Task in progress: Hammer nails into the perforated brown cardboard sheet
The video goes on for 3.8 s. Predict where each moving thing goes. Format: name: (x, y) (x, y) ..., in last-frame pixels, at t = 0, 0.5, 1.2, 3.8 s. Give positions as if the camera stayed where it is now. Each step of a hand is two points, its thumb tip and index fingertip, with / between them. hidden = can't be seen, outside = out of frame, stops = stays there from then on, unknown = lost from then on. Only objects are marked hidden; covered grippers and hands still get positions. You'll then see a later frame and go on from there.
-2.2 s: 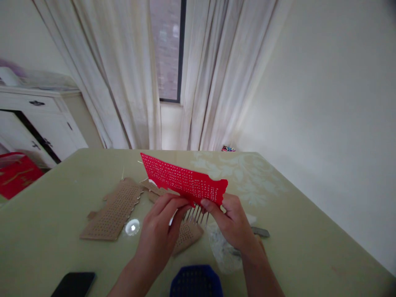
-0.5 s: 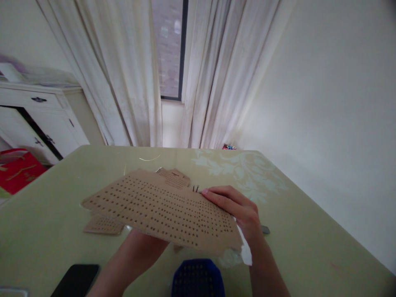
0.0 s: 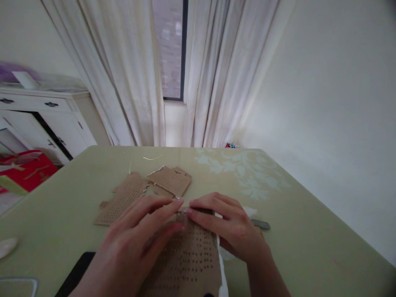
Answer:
perforated brown cardboard sheet with red back: (184, 257) (189, 193) (174, 182) (168, 194)
pair of metal nails: (182, 212) (167, 220) (155, 227) (146, 241)
right hand: (197, 221)/(184, 216) (223, 193)/(207, 188) (198, 201)/(194, 211) (208, 197)/(199, 197)

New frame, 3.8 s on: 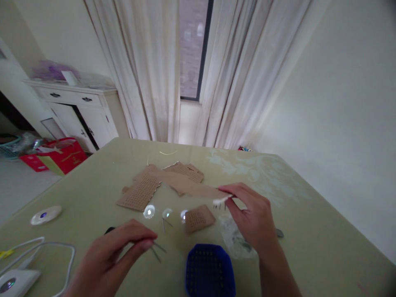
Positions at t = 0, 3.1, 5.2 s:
perforated brown cardboard sheet with red back: (186, 186) (185, 201) (142, 224)
right hand: (223, 194)/(215, 192) (215, 200)/(211, 203) (198, 217)/(184, 215)

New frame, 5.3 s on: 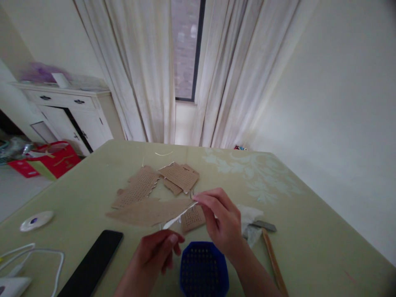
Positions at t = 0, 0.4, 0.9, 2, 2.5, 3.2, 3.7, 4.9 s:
perforated brown cardboard sheet with red back: (152, 212) (158, 199) (165, 261) (199, 284) (206, 281) (184, 286) (177, 281) outside
pair of metal nails: (192, 195) (198, 188) (178, 228) (153, 219) (160, 222) hidden hidden hidden
left hand: (177, 234)/(181, 243) (159, 237)/(165, 241) (144, 277)/(151, 246) (148, 220)/(152, 220) (157, 222)/(160, 221) (160, 256)/(158, 241) (147, 249)/(150, 241) unknown
right hand: (203, 203)/(191, 199) (210, 198)/(199, 194) (197, 245)/(183, 240) (265, 292)/(253, 282) (258, 278)/(253, 278) (232, 263)/(232, 245) (221, 252)/(223, 240) outside/(195, 287)

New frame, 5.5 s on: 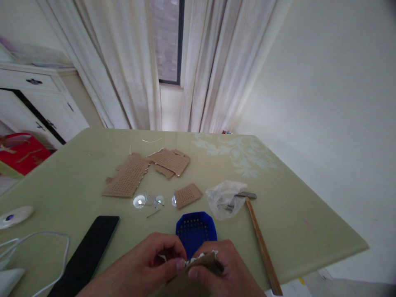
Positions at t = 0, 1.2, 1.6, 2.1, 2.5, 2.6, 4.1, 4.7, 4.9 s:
perforated brown cardboard sheet with red back: (184, 282) (183, 277) (182, 245) stops
wooden-handled hammer: (255, 221) (255, 221) (255, 221) (255, 221) (255, 221) (253, 212) (245, 219) (231, 219) (230, 219)
white paper scrap: (186, 264) hidden (99, 192) stops
right hand: (189, 275)/(189, 270) (205, 253)/(206, 247) (208, 214)/(211, 209) (210, 211)/(212, 203) (239, 208)/(241, 202) (244, 209)/(248, 204) (248, 235)/(237, 225) (231, 233)/(222, 221) (230, 233)/(221, 221)

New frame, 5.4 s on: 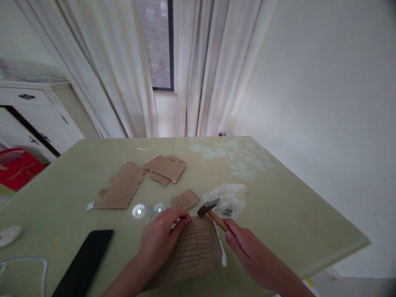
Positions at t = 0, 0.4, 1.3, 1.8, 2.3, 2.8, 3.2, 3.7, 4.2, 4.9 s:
wooden-handled hammer: (220, 223) (218, 222) (220, 222) (221, 225) (220, 225) (219, 226) (218, 227) (216, 220) (208, 222) (210, 220)
left hand: (185, 217)/(190, 220) (181, 214)/(186, 218) (181, 216)/(186, 220) (180, 218)/(185, 222) (182, 220)/(186, 224) (182, 221)/(188, 224) (182, 222)/(188, 224) (182, 222)/(188, 227) (184, 223)/(188, 230) (186, 246)/(184, 227)
right hand: (226, 233)/(216, 227) (223, 231)/(214, 225) (211, 235)/(214, 226) (212, 238)/(215, 230) (211, 240)/(214, 231) (210, 240)/(212, 230) (213, 236)/(211, 231) (219, 231)/(216, 233) (217, 233)/(214, 236) (217, 231)/(211, 232)

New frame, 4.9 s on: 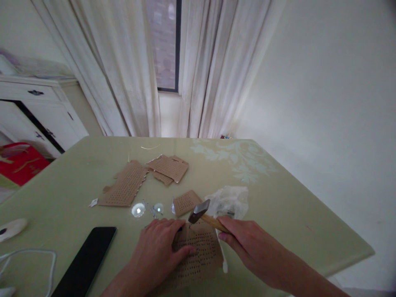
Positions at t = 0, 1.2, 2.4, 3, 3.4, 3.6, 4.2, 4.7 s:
wooden-handled hammer: (214, 222) (226, 233) (224, 234) (224, 234) (224, 234) (223, 234) (215, 223) (214, 226)
metal nail: hidden (146, 207) (191, 221) (191, 221) (191, 222) (191, 222) (192, 225) (192, 228)
left hand: (188, 247)/(186, 228) (143, 201)/(138, 206) (189, 219)/(191, 223) (189, 221)/(191, 225) (188, 221)/(191, 225) (189, 222)/(192, 226) (188, 224)/(193, 228) (188, 226)/(192, 232)
right hand: (220, 233)/(214, 233) (229, 245)/(223, 241) (224, 243)/(221, 245) (224, 243)/(219, 241) (225, 245)/(219, 242) (224, 245)/(219, 242) (222, 233)/(222, 238) (222, 235)/(221, 240)

